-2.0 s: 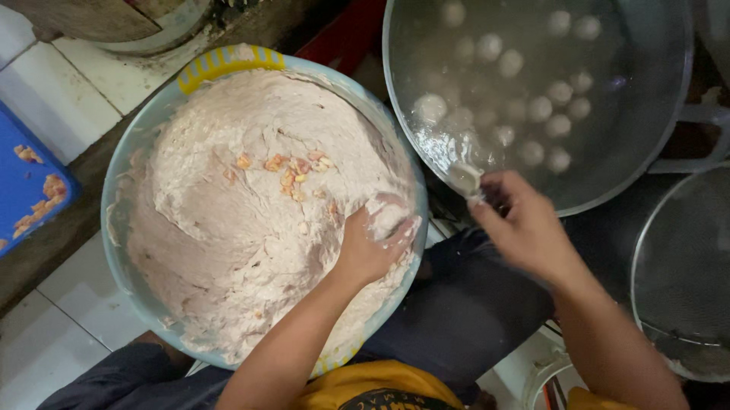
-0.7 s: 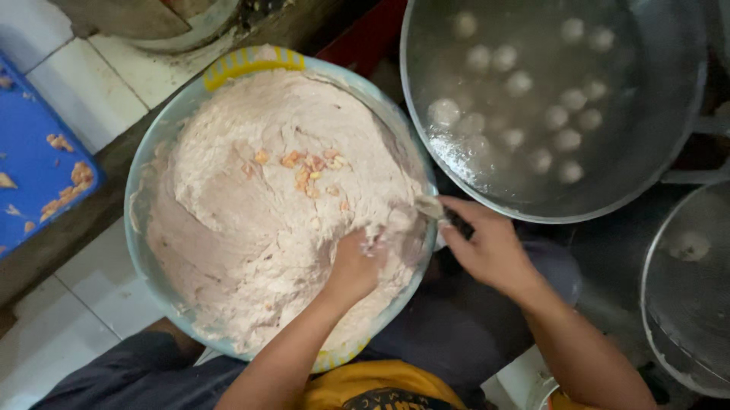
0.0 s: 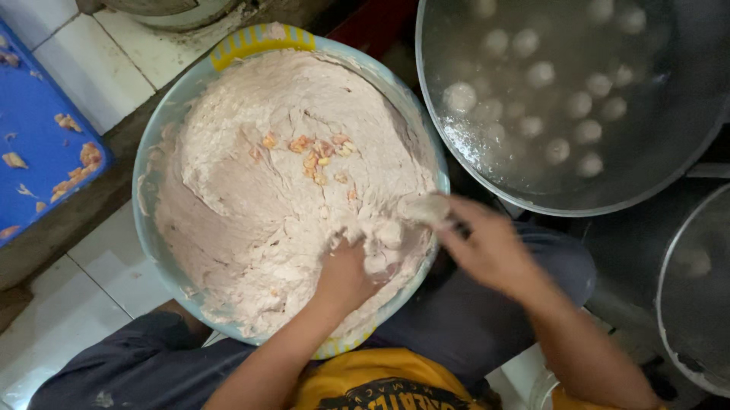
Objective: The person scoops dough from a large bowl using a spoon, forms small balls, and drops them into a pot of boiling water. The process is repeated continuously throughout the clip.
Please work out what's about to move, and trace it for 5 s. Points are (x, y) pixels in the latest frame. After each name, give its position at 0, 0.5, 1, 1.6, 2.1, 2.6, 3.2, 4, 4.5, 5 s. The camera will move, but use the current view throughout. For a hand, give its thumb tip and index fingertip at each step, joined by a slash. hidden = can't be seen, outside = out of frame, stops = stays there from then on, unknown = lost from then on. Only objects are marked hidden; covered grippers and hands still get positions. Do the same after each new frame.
metal spoon with dark handle: (440, 216) (540, 152) (464, 211) (434, 228) (508, 117) (532, 97) (417, 242) (540, 157) (489, 178) (431, 226)
pale dough ball: hidden hidden (408, 226) (420, 218) (501, 87) hidden hidden hidden hidden hidden
left hand: (395, 267)/(371, 237) (419, 248)/(406, 233) (428, 226)/(417, 212) (422, 239)/(408, 220) (338, 219)/(311, 215) (396, 237)/(390, 231) (405, 252)/(382, 234) (420, 236)/(410, 226) (420, 220)/(411, 203) (424, 223)/(415, 212)
right hand: (440, 225)/(436, 197) (537, 164)/(538, 146) (473, 223)/(470, 208) (436, 231)/(421, 216) (507, 104)/(498, 104) (517, 114)/(532, 95) (420, 247)/(407, 231) (536, 172)/(544, 155) (490, 201)/(499, 181) (440, 238)/(431, 216)

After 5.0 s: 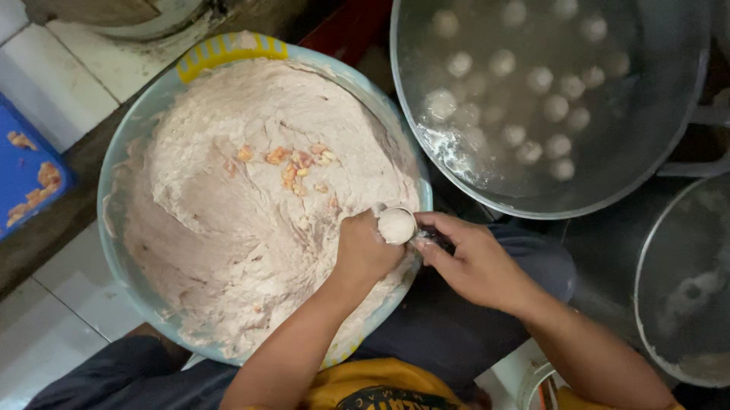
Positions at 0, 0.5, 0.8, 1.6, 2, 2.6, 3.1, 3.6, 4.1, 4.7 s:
metal spoon with dark handle: (413, 230) (445, 126) (468, 86) (416, 194) (444, 91) (407, 219) (411, 209) (409, 205) (444, 207) (407, 239)
pale dough ball: (395, 225) (433, 104) (432, 81) hidden hidden hidden hidden hidden hidden hidden
pale dough ball: hidden hidden hidden (397, 184) (428, 93) hidden hidden hidden hidden hidden
left hand: (406, 226)/(397, 216) (385, 239)/(367, 226) (392, 223)/(380, 218) (389, 242)/(360, 212) (397, 233)/(383, 231) (397, 224)/(391, 218) (391, 233)/(370, 211) (342, 237)/(381, 218) (335, 245)/(331, 213) (347, 272)/(331, 264)
right hand: (422, 242)/(413, 220) (444, 121)/(434, 115) (454, 100)/(461, 73) (421, 191)/(404, 181) (445, 103)/(449, 75) (413, 234)/(406, 212) (420, 217)/(408, 202) (392, 227)/(402, 200) (423, 225)/(426, 204) (401, 257)/(403, 240)

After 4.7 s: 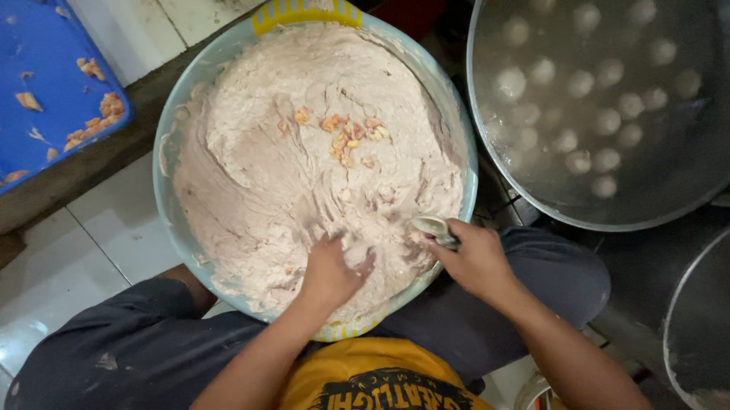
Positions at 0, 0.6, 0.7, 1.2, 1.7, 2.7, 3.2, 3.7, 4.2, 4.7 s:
metal spoon with dark handle: (437, 231) (452, 227) (467, 218) (423, 236) (401, 241) (582, 166) (464, 226) (428, 219) (510, 201) (459, 232)
pale dough ball: hidden hidden hidden hidden hidden hidden hidden hidden (408, 203) (429, 228)
left hand: (373, 253)/(357, 243) (391, 284)/(387, 256) (403, 282)/(403, 252) (364, 264)/(365, 244) (364, 269)/(356, 252) (427, 243)/(419, 211) (389, 174)/(430, 180) (388, 183)/(423, 190) (423, 215)/(405, 192) (443, 232)/(436, 214)
right hand: (429, 247)/(433, 231) (446, 240)/(448, 219) (458, 232)/(464, 214) (427, 254)/(425, 223) (406, 257)/(409, 241) (578, 187)/(585, 163) (457, 242)/(466, 222) (418, 230)/(428, 214) (500, 227)/(507, 204) (475, 261)/(468, 214)

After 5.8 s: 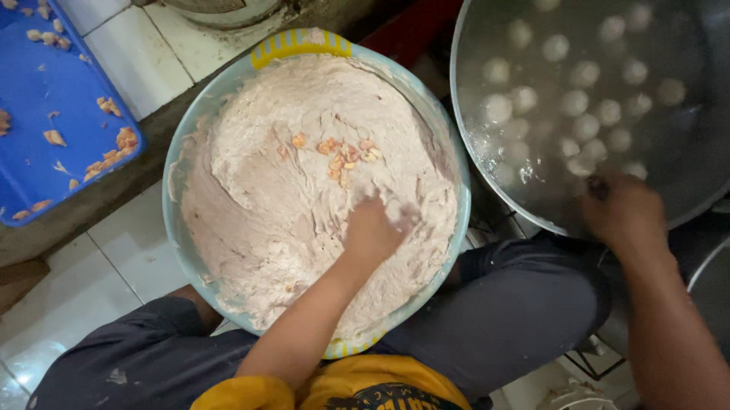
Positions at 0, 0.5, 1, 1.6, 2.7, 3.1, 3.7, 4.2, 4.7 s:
metal spoon with dark handle: (597, 187) (462, 236) (474, 235) (575, 176) (449, 250) (542, 181) (592, 163) (454, 243) (497, 213)
pale dough ball: hidden (422, 237) (463, 219) hidden hidden hidden hidden hidden hidden
pale dough ball: hidden hidden hidden hidden (434, 236) (540, 158) hidden hidden hidden
pale dough ball: hidden hidden hidden hidden hidden hidden (400, 238) (430, 241) (487, 194)
left hand: (416, 209)/(388, 194) (441, 241)/(430, 224) (421, 255)/(404, 229) (411, 209)/(391, 196) (431, 249)/(409, 229) (364, 259)/(358, 254) (421, 253)/(399, 226) (442, 249)/(438, 234) (421, 250)/(404, 232)
right hand: (580, 189)/(591, 168) (475, 256)/(466, 225) (486, 234)/(465, 220) (571, 190)/(585, 167) (453, 256)/(438, 235) (548, 179)/(543, 158) (582, 182)/(605, 165) (465, 264)/(460, 232) (507, 210)/(494, 185)

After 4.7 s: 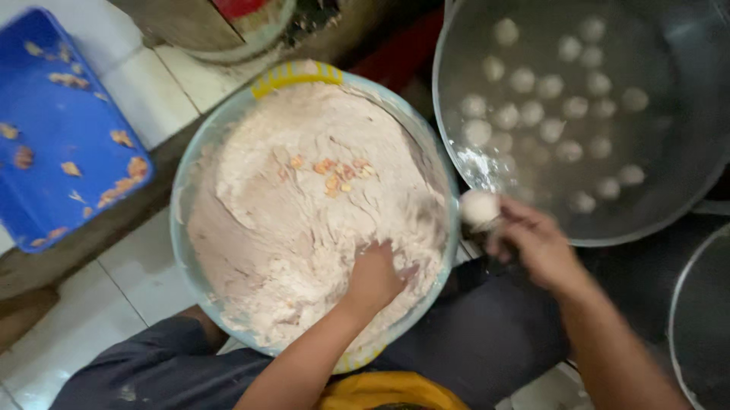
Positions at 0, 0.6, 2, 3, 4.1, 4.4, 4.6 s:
metal spoon with dark handle: (490, 225) (562, 146) (556, 176) (489, 222) (446, 261) (523, 202) (555, 186)
pale dough ball: hidden hidden (406, 229) (478, 204) hidden hidden hidden
pale dough ball: hidden hidden hidden hidden (430, 246) (516, 181) (539, 180)
left hand: (419, 265)/(402, 247) (348, 181)/(324, 170) (428, 236)/(414, 225) (407, 274)/(391, 250) (428, 265)/(412, 238) (420, 263)/(406, 242) (431, 255)/(417, 243)
right hand: (499, 222)/(486, 198) (556, 146)/(573, 118) (547, 193)/(560, 173) (501, 228)/(491, 201) (454, 266)/(438, 244) (525, 208)/(522, 185) (553, 193)/(560, 168)

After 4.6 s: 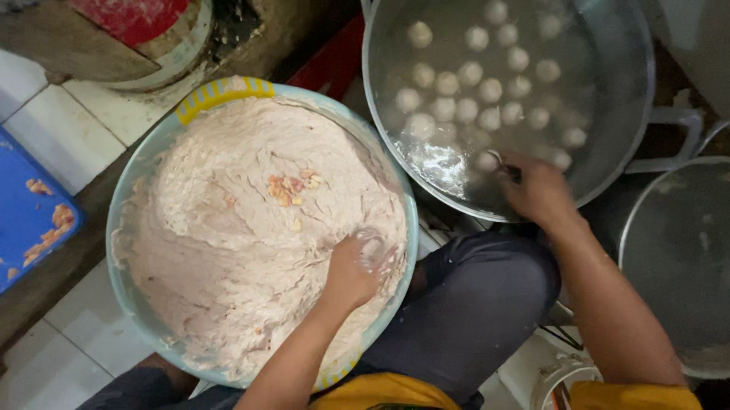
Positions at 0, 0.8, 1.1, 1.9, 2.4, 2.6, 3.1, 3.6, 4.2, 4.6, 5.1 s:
metal spoon with dark handle: (501, 165) (417, 246) (449, 218) (495, 173) (406, 240) (405, 242) (426, 123) (405, 221) (406, 218) (402, 237) (433, 135)
pale dough ball: hidden (400, 237) (436, 202) hidden hidden hidden hidden hidden hidden hidden hidden
pale dough ball: hidden hidden hidden hidden (385, 238) (386, 232) (408, 127) (395, 127) hidden hidden hidden
pale dough ball: hidden hidden hidden hidden hidden hidden hidden (372, 236) (364, 233) (380, 231) (414, 126)
left hand: (395, 252)/(379, 242) (401, 249)/(386, 235) (353, 242)/(343, 246) (388, 239)/(378, 225) (395, 240)/(384, 233) (393, 252)/(369, 232) (386, 255)/(379, 248) (390, 237)/(376, 225) (390, 230)/(373, 218) (388, 240)/(374, 228) (391, 229)/(388, 220)
right hand: (500, 173)/(503, 148) (421, 254)/(406, 231) (455, 221)/(440, 199) (493, 195)/(498, 179) (414, 259)/(403, 228) (410, 247)/(395, 227) (423, 138)/(424, 112) (417, 234)/(411, 208) (418, 236)/(412, 207) (404, 246)/(393, 223) (422, 142)/(423, 118)

